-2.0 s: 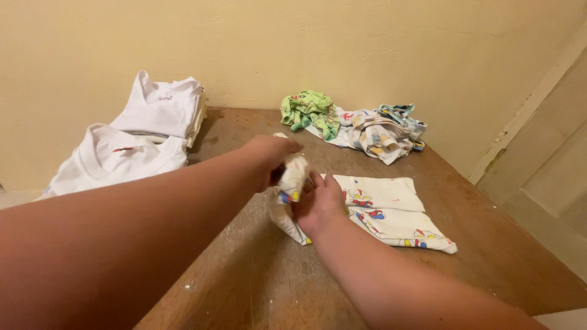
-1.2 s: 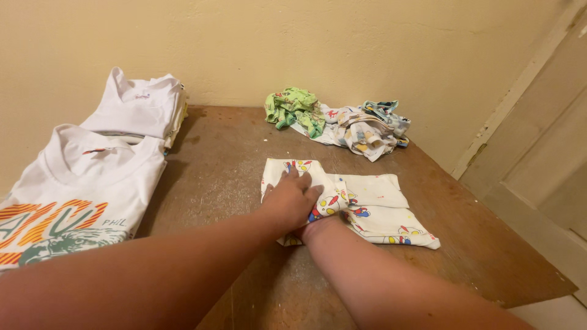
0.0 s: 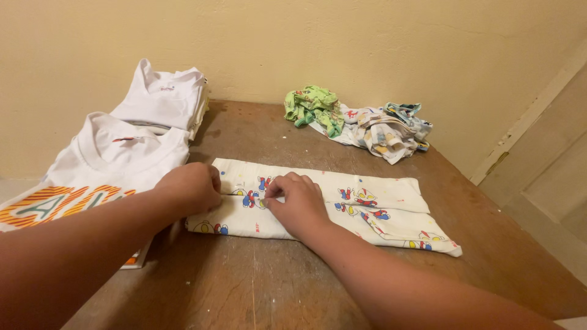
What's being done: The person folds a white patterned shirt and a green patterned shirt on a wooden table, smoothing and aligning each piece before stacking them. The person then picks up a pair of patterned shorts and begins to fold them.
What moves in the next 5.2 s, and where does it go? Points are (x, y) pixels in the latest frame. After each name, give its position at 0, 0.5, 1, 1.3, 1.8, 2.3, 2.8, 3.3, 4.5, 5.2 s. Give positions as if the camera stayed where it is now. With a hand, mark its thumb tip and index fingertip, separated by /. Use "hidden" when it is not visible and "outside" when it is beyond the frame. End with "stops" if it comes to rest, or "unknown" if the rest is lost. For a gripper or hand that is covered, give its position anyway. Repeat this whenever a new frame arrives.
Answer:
white cartoon-print shirt: (328, 204) (328, 209) (327, 211) (328, 210) (330, 208) (337, 209) (356, 207) (365, 207) (369, 204) (381, 206)
left hand: (210, 203)/(211, 199) (224, 191)/(209, 199) (228, 176)/(221, 188) (223, 187)/(211, 183) (228, 191)/(218, 195) (248, 152)/(249, 161) (289, 162)/(295, 171) (320, 163)/(281, 153) (426, 192)/(389, 175) (442, 208)/(408, 186)
right hand: (267, 203)/(270, 198) (268, 204)/(269, 187) (265, 202)/(264, 183) (261, 206)/(264, 183) (262, 206)/(264, 182) (272, 170)/(267, 160) (304, 163)/(292, 166) (320, 164)/(290, 161) (432, 186)/(396, 173) (451, 182)/(413, 186)

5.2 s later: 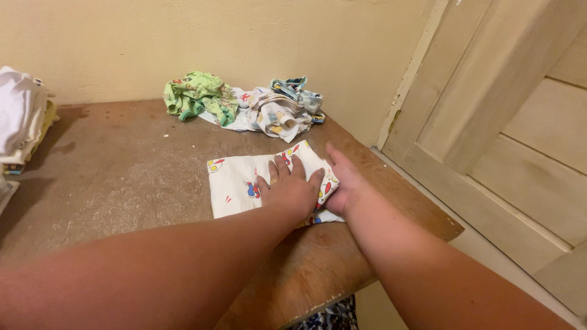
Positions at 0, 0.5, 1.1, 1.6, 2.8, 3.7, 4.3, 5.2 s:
white cartoon-print shirt: (266, 183) (266, 183) (259, 184) (266, 190) (271, 190) (248, 180) (246, 196) (246, 196)
left hand: (320, 172)/(291, 156) (319, 183)/(294, 161) (296, 190)/(279, 165) (272, 193)/(262, 165) (217, 172)/(213, 170) (190, 208)/(194, 210) (200, 183)/(213, 170) (219, 193)/(197, 174)
right hand: (326, 145)/(296, 156) (309, 165)/(304, 158) (280, 147)/(271, 142) (275, 174)/(272, 162) (294, 168)/(297, 168) (302, 189)/(298, 172) (266, 142)/(257, 123) (275, 162)/(298, 149)

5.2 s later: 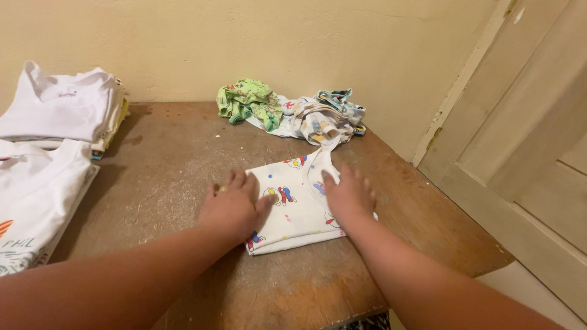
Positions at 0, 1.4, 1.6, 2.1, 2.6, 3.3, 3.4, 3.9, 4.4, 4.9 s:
white cartoon-print shirt: (295, 204) (295, 214) (299, 213) (292, 205) (265, 177) (231, 225) (230, 227) (229, 235) (230, 233) (207, 208)
left hand: (271, 198)/(250, 178) (303, 169)/(296, 167) (306, 170)/(299, 169) (299, 174)/(293, 172) (243, 132)/(237, 130) (179, 196)/(164, 171) (180, 196)/(164, 174) (219, 225)/(210, 193) (188, 205)/(169, 205) (164, 173)/(144, 158)
right hand: (323, 173)/(344, 162) (356, 209)/(348, 232) (362, 205)/(362, 222) (347, 196)/(345, 202) (326, 132)/(325, 127) (267, 176)/(266, 159) (277, 169)/(290, 144) (242, 218)/(248, 188) (263, 213)/(277, 204) (244, 179)/(234, 152)

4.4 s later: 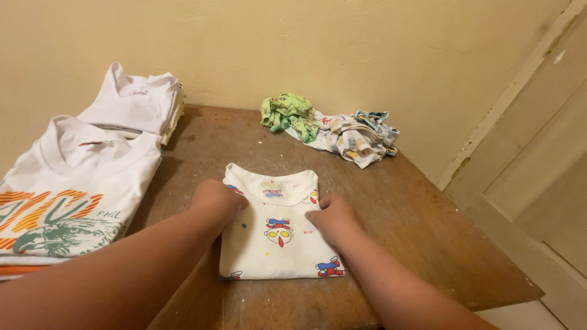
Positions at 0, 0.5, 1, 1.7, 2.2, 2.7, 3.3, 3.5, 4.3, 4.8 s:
white cartoon-print shirt: (278, 229) (264, 204) (113, 133) (34, 175) (42, 182) (69, 179) stops
left hand: (242, 201)/(225, 199) (229, 170)/(212, 156) (81, 85)/(74, 66) (8, 138)/(7, 104) (22, 167)/(9, 130) (88, 171)/(87, 142) (100, 180)/(97, 156) (184, 188)/(183, 159) (289, 195)/(274, 173) (290, 194)/(275, 172)
right hand: (307, 215)/(319, 209) (297, 183)/(289, 159) (182, 125)/(185, 96) (124, 182)/(130, 138) (140, 172)/(150, 140) (83, 195)/(106, 161) (178, 173)/(196, 146) (263, 164)/(276, 146) (324, 150)/(331, 133) (315, 141)/(318, 139)

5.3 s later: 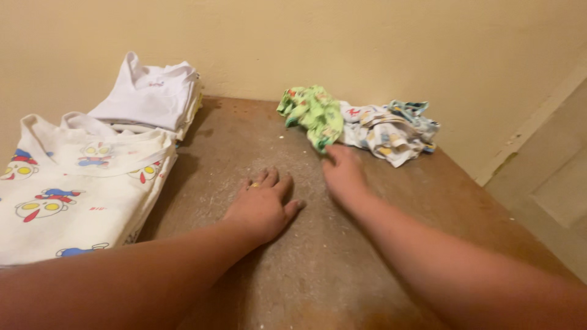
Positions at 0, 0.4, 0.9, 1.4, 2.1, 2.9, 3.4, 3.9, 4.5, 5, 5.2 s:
green cartoon-print shirt: (313, 114) (311, 153) (294, 212) (302, 208) (296, 222) (296, 218) (302, 192) (309, 186) (311, 210) (330, 163) (322, 182)
left hand: (299, 205)/(286, 179) (287, 195)/(283, 187) (258, 187)/(229, 175) (303, 159)/(298, 144) (303, 145)/(306, 145) (308, 136)/(305, 134) (266, 108)/(286, 111) (281, 111)/(286, 132) (291, 143)/(288, 162) (250, 131)/(261, 139) (251, 122)/(254, 124)
right hand: (325, 160)/(327, 146) (311, 243)/(303, 217) outside (323, 175)/(318, 183) (317, 135)/(312, 130) (343, 135)/(335, 125) (340, 128)/(330, 138) (378, 121)/(358, 119) (358, 162)/(349, 169) (434, 136)/(409, 124) (420, 163)/(407, 160)

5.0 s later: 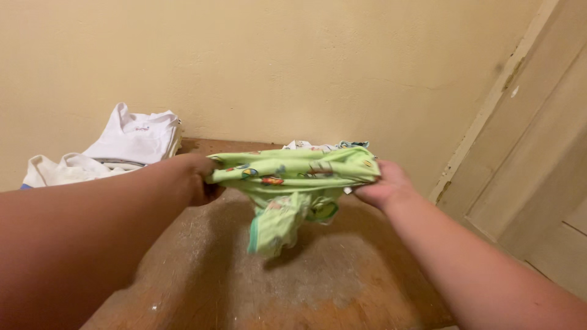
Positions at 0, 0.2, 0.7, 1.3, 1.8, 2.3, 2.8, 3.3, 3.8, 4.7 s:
green cartoon-print shirt: (292, 185) (286, 200) (317, 215) (292, 151) (296, 185) (327, 187) (308, 165) (342, 195) (320, 169) (287, 146)
left hand: (228, 162)/(237, 168) (229, 155)/(231, 157) (329, 168)/(340, 160) (283, 153)/(284, 151) (277, 172)/(278, 174) (293, 174)/(300, 182) (198, 84)/(211, 93) (200, 107)/(205, 115) (258, 165)/(273, 179) (145, 36)/(158, 44)
right hand: (363, 161)/(346, 154) (356, 182)/(348, 180) (293, 158)/(283, 155) (304, 135)/(300, 132) (317, 159)/(312, 158) (327, 165)/(321, 165) (339, 193)/(335, 197) (349, 146)/(328, 144) (353, 106)/(331, 104) (461, 121)/(440, 111)

